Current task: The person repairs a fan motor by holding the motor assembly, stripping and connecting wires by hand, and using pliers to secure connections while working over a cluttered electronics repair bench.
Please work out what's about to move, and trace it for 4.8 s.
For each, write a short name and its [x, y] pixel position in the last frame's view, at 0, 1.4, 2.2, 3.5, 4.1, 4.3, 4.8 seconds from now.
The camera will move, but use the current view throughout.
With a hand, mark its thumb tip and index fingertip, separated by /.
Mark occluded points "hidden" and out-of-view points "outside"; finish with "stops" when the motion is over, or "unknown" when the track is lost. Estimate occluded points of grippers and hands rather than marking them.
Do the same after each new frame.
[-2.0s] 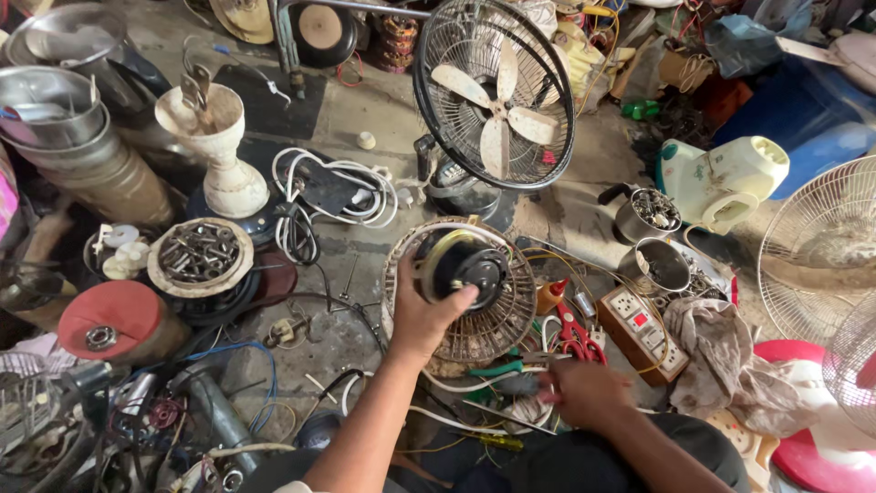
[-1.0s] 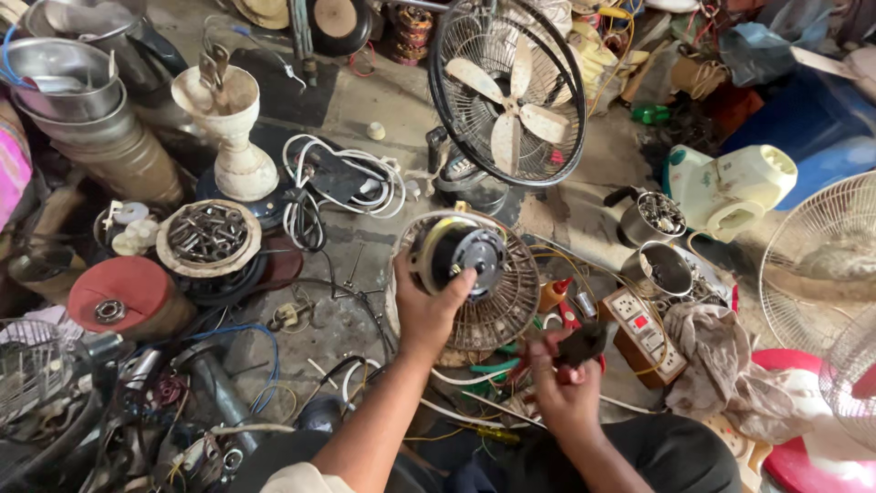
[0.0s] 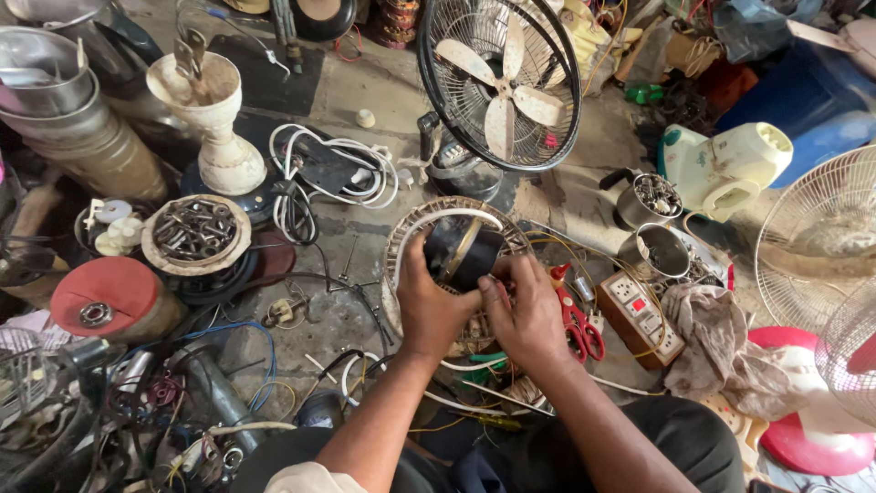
black fan motor with white cord: [463, 252] [454, 252] [436, 250] [454, 262] stops
red-handled pliers: hidden hidden [502, 294] [536, 333] [540, 331] [538, 333] [542, 321]
left hand: [486, 277]/[427, 229] [405, 243]/[423, 230] [388, 230]/[417, 217] [425, 236]/[441, 214] stops
right hand: [487, 282]/[501, 271] [492, 264]/[496, 266] [525, 340]/[526, 302] [574, 386]/[541, 341] [579, 382]/[544, 331] [581, 386]/[544, 326] [587, 373]/[562, 324]

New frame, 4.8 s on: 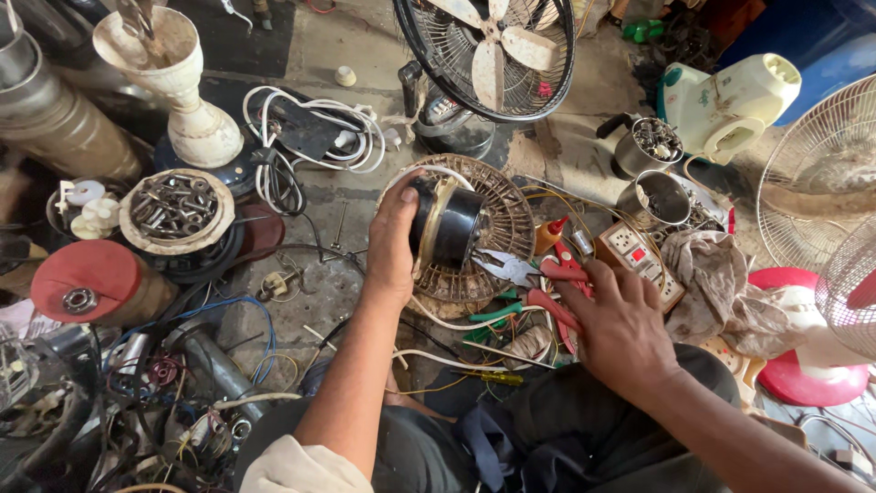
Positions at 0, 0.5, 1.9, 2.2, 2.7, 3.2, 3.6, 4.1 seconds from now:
red-handled pliers: [535, 282] [538, 293] [556, 251] [558, 255] [554, 262] [556, 254] [557, 259] [557, 270]
right hand: [583, 332]/[556, 284] [578, 351]/[549, 291] [606, 308]/[578, 254] [611, 311]/[578, 256] [605, 323]/[568, 264] [608, 312]/[576, 256] [612, 319]/[572, 259] [604, 335]/[567, 276]

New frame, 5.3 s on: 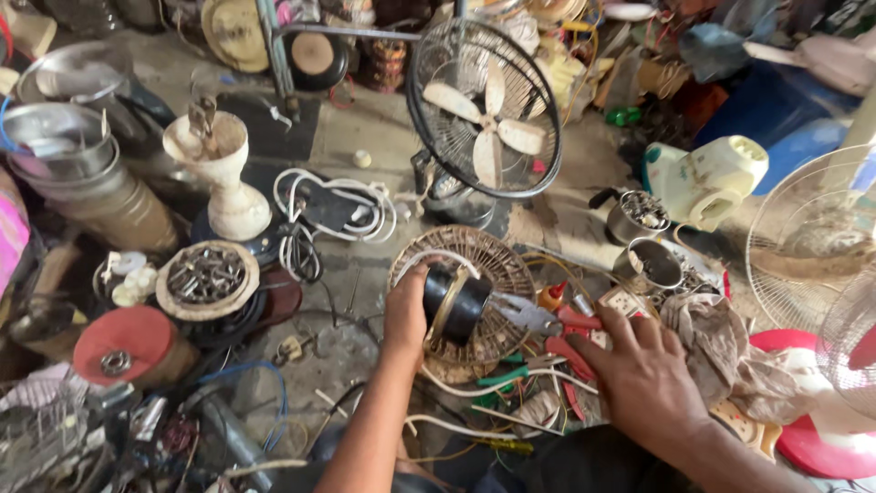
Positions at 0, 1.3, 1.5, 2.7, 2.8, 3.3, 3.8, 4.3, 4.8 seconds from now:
black fan motor with white cord: [453, 303] [437, 288] [435, 287] [447, 299] [455, 302] [435, 309] stops
red-handled pliers: [556, 326] [530, 334] [529, 335] [553, 331] [539, 306] [469, 271] [484, 272] [506, 338] [492, 334]
left hand: [420, 267]/[442, 259] [392, 260]/[418, 246] [390, 259]/[416, 249] [410, 265]/[424, 254] [425, 274]/[430, 262] [395, 288]/[398, 281] [388, 284]/[394, 284] [383, 286]/[393, 279] [384, 277]/[384, 293]
right hand: [600, 377]/[566, 328] [585, 370]/[544, 328] [585, 369]/[547, 331] [553, 371]/[551, 322] [519, 342]/[519, 320] [456, 285]/[461, 276] [479, 287]/[483, 274] [505, 332]/[493, 319] [479, 361]/[476, 345]

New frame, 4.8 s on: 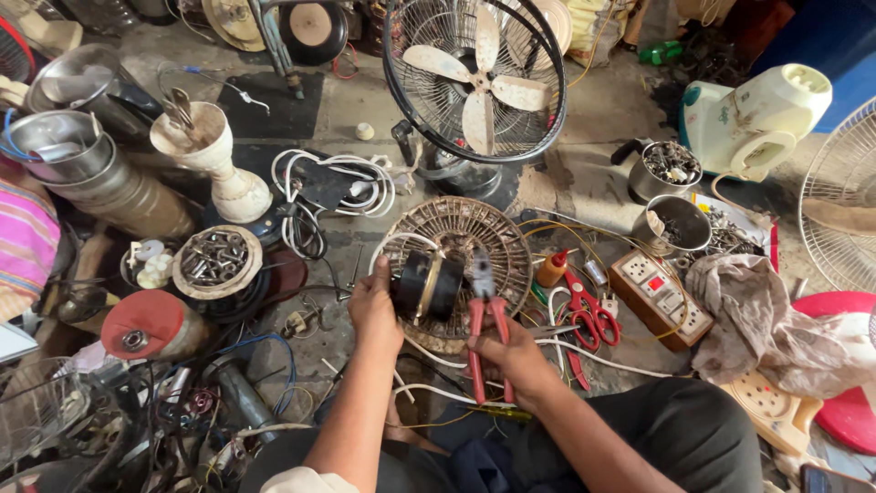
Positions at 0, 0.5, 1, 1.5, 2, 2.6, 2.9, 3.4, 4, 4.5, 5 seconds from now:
black fan motor with white cord: [428, 285] [431, 282] [427, 287] [433, 287] [427, 287] [433, 287] [438, 284] [440, 277] [433, 279] [404, 276] [406, 281]
red-handled pliers: [486, 312] [465, 384] [447, 390] [522, 286] [502, 269] [502, 269] [502, 269] [502, 269] [506, 266] [527, 276] [470, 266]
left hand: [380, 259]/[384, 274] [386, 262]/[394, 256] [388, 265]/[387, 258] [398, 256]/[400, 277] [392, 264]/[401, 262] [396, 259]/[398, 274] [399, 268]/[402, 262] [400, 286]/[409, 252] [417, 283]/[417, 258] [398, 277]/[383, 251] [398, 279]/[388, 258]
right hand: [473, 339]/[473, 322] [453, 372]/[446, 376] [432, 385]/[430, 387] [510, 318]/[535, 286] [423, 327]/[448, 257] [433, 326]/[456, 260] [436, 310]/[472, 280] [455, 287]/[462, 280] [509, 287]/[517, 248] [516, 309]/[533, 284] [488, 297]/[494, 271]

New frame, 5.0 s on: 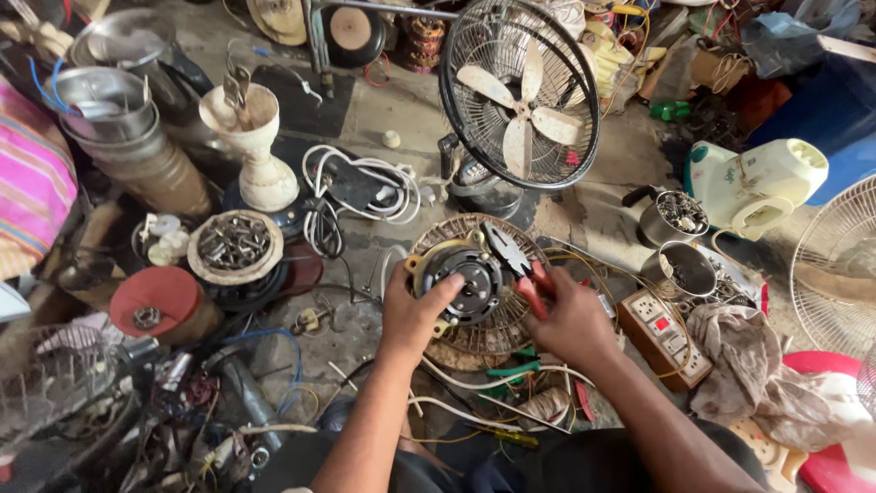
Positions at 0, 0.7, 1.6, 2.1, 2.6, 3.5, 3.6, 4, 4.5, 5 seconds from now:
black fan motor with white cord: [458, 283] [433, 252] stops
red-handled pliers: [524, 278] [479, 323] [542, 325] stops
left hand: [455, 280]/[441, 258] [427, 259]/[406, 239] [457, 275]/[398, 246] [457, 273]/[399, 245] stops
right hand: [530, 311]/[539, 286] [492, 350]/[508, 322] [469, 275]/[467, 283] [467, 280]/[478, 289] [472, 284]/[475, 274] [472, 275]/[478, 276] [472, 280]/[475, 271] [472, 279]/[481, 279] [476, 283]/[478, 274] [490, 272]/[493, 273]

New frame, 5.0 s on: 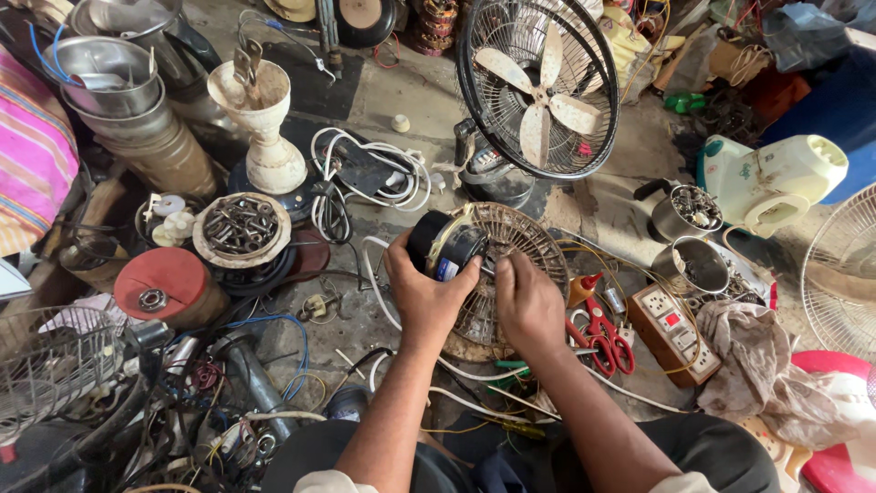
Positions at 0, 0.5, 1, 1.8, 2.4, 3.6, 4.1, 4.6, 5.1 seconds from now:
black fan motor with white cord: [446, 245] [451, 246] [451, 245] [480, 266] [466, 263] [462, 271] stops
red-handled pliers: [571, 329] [571, 329] [571, 329] [571, 329] [571, 329] [568, 291] [565, 296] stops
left hand: [475, 261]/[414, 231] [477, 263]/[418, 233] [481, 259]/[420, 231] [430, 253]/[480, 272] [478, 269]/[460, 244] [469, 250]/[450, 243] stops
right hand: [505, 263]/[506, 265] [491, 267]/[489, 282] [494, 279]/[497, 270] [489, 294]/[504, 245] [473, 293]/[500, 255] [583, 328]/[565, 292] [590, 341]/[574, 298] [586, 351]/[563, 299] [587, 350]/[570, 302]

